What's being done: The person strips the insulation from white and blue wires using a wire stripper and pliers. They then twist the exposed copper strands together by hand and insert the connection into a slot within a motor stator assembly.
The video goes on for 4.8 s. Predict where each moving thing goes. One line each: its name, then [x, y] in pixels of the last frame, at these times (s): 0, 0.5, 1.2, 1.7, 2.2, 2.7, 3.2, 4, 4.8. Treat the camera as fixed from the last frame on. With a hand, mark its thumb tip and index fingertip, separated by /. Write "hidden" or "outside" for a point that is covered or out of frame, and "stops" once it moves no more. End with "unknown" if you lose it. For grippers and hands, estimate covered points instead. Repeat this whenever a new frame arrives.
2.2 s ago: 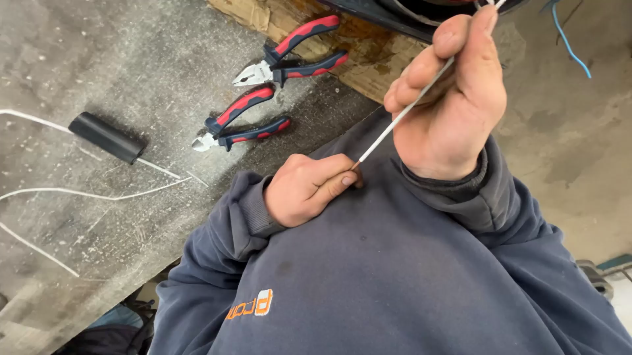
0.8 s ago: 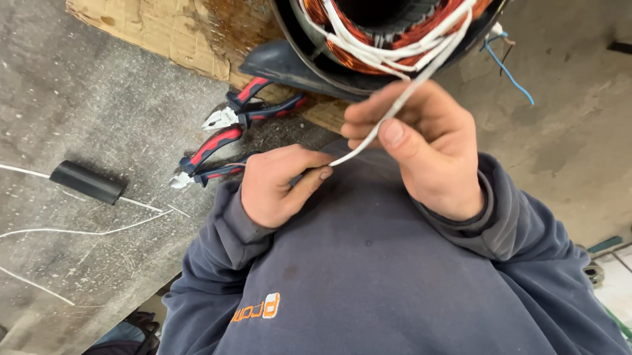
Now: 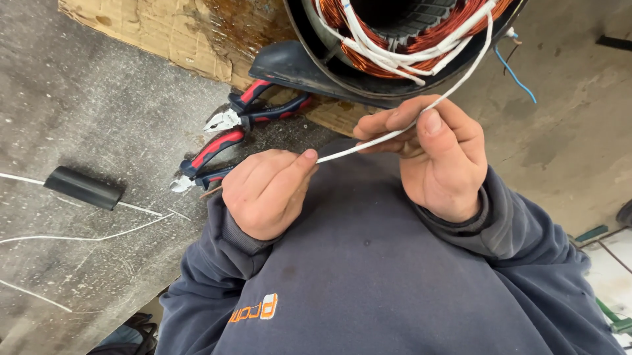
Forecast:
white-sleeved copper lead wire: [395, 133] [393, 119] [392, 129] [390, 148] [420, 137] [401, 126] [385, 117] [368, 122] [358, 127]
left hand: [313, 165]/[311, 149] [326, 167]/[330, 156] [340, 181]/[353, 176] [348, 182]/[358, 182] [349, 193]/[361, 186] [337, 194]/[351, 181] [335, 182]/[350, 177] [318, 183]/[330, 157] [310, 185]/[317, 180]
right hand: [435, 115]/[396, 124] [425, 110]/[392, 104] [480, 69]/[438, 96] [497, 86]/[454, 114] [513, 68]/[463, 85] [426, 115]/[401, 104] [376, 135]/[366, 126] [335, 164]/[325, 149] [312, 183]/[305, 171]

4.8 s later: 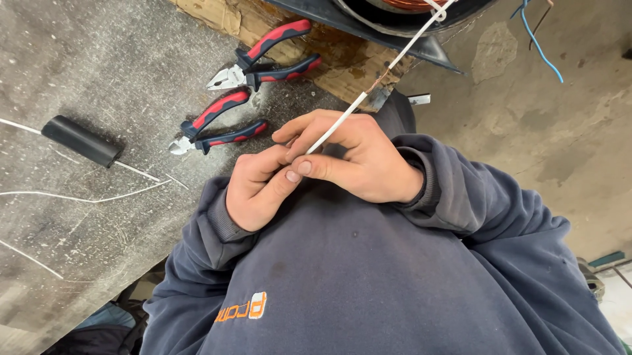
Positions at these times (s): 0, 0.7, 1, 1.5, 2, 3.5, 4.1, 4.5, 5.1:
white-sleeved copper lead wire: [351, 109] [356, 106] [358, 104] [365, 96] [362, 100] [341, 65] [310, 93] [287, 95] [262, 107]
left hand: [299, 170]/[307, 166] [302, 172]/[316, 163] [301, 169]/[316, 163] [302, 170]/[316, 164] [300, 168]/[313, 165] [314, 115]/[332, 106] [284, 114]/[292, 95] [259, 116]/[249, 90] [234, 141]/[216, 115]
right hand: [299, 167]/[292, 155] [321, 141]/[301, 142] [333, 132]/[310, 136] [351, 110]/[326, 120] [385, 89]/[356, 93] [354, 69]/[343, 33] [315, 84]/[319, 77] [306, 102]/[301, 93] [303, 85]/[294, 80]

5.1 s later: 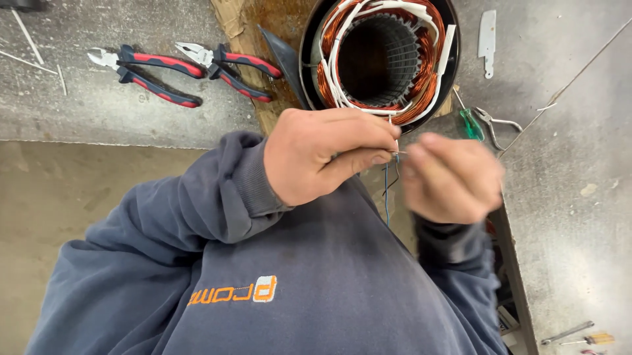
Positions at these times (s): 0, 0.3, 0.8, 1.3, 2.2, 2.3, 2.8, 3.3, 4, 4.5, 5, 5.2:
white-sleeved copper lead wire: [396, 150] [405, 157] [416, 163] [408, 133] [409, 131] [408, 130] [400, 135] [397, 133] [387, 138] [371, 143] [363, 150] [364, 152]
left hand: [383, 161]/[390, 140] [399, 166]/[410, 147] [392, 167]/[405, 154] [390, 159]/[406, 143] [386, 141]/[402, 134] [399, 143]/[403, 135] [388, 154]/[387, 144] [370, 143]/[379, 134] [372, 143]/[370, 138] [350, 154]/[361, 135] [357, 153]/[361, 142] [357, 158]/[363, 143]
right hand: [405, 151]/[416, 147] [445, 146]/[413, 136] [426, 165]/[435, 157] [454, 166]/[433, 151] [417, 168]/[422, 160] [417, 158]/[418, 141] [423, 142]/[414, 124] [406, 167]/[406, 157] [399, 157]/[405, 147] [389, 146]/[386, 134] [360, 143]/[374, 131] [364, 142]/[372, 134]

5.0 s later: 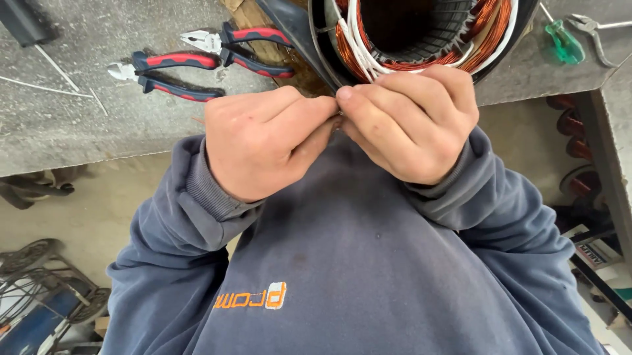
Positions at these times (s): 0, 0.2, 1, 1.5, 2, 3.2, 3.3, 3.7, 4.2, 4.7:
white-sleeved copper lead wire: [339, 114] [342, 116] [336, 127] [338, 127] [347, 124] [362, 154] [368, 155] [384, 150] [381, 155] [405, 137]
left hand: [334, 118]/[333, 104] [335, 124]/[337, 106] [335, 135]/[312, 139] [323, 136]/[327, 125] [324, 135]/[336, 114] [332, 153]/[352, 138] [332, 147]/[356, 137] [347, 167]/[359, 152] [351, 163]/[355, 162] [378, 163]/[412, 153]
right hand: [336, 104]/[347, 88] [344, 102]/[348, 91] [354, 116]/[346, 109] [349, 114]/[346, 109] [371, 106]/[356, 105] [367, 149]/[373, 139] [378, 145]/[379, 142] [424, 170]/[396, 167] [400, 171]/[405, 164] [418, 173]/[427, 172]

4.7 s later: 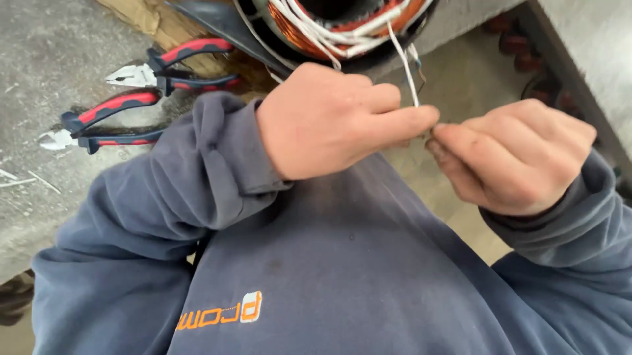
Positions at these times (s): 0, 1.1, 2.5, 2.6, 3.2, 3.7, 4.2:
white-sleeved copper lead wire: [415, 100] hidden [361, 108] [352, 109] [354, 110] [359, 106] [370, 118]
red and black combination pliers: [161, 73] [161, 73] [399, 189] [404, 196] [423, 112] [431, 120] [417, 167]
left hand: [394, 134]/[427, 113] [417, 143]/[411, 130] [377, 160]/[400, 149] [375, 159]/[394, 148] [377, 171]/[391, 160] [390, 168]/[396, 160] [370, 153]/[402, 125]
right hand: [437, 132]/[448, 128] [225, 180]/[201, 153] [375, 197]/[374, 165] [388, 189]/[385, 162] [421, 58]/[429, 61] [419, 83]/[434, 78] [388, 193]/[391, 152]

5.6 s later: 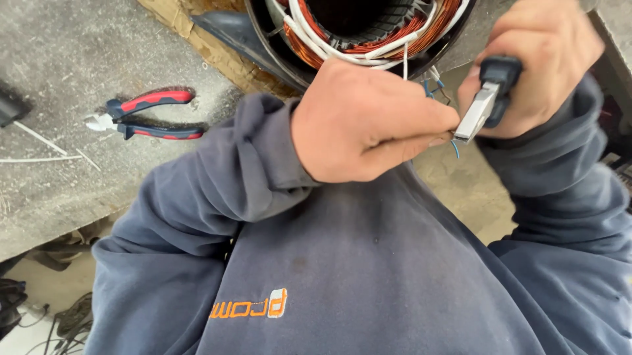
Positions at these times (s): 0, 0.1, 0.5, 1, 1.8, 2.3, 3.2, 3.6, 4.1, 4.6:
white-sleeved copper lead wire: [405, 71] [407, 77] [429, 94] [424, 74] [411, 75] [410, 72] [421, 81] [425, 89] [429, 92] [435, 80]
red and black combination pliers: [490, 95] [484, 108] [464, 161] [508, 105] [474, 99] [476, 105] [471, 125] [473, 130] [472, 132] [517, 108]
left hand: [439, 146]/[457, 132] [432, 138]/[447, 129] [428, 135]/[465, 104] [451, 140]/[452, 131] [439, 154]/[443, 142] [434, 157]/[440, 150] [445, 135]/[461, 116] [422, 127]/[466, 100] [426, 132]/[477, 112] [452, 138]/[465, 125]
right hand: [483, 64]/[498, 52] [466, 89]/[485, 73] [429, 167]/[442, 134] [514, 79]/[542, 57] [469, 72]/[475, 59] [466, 73]/[476, 66] [443, 117]/[473, 92] [455, 128]/[474, 100] [464, 114]/[480, 103] [504, 106]/[532, 73]

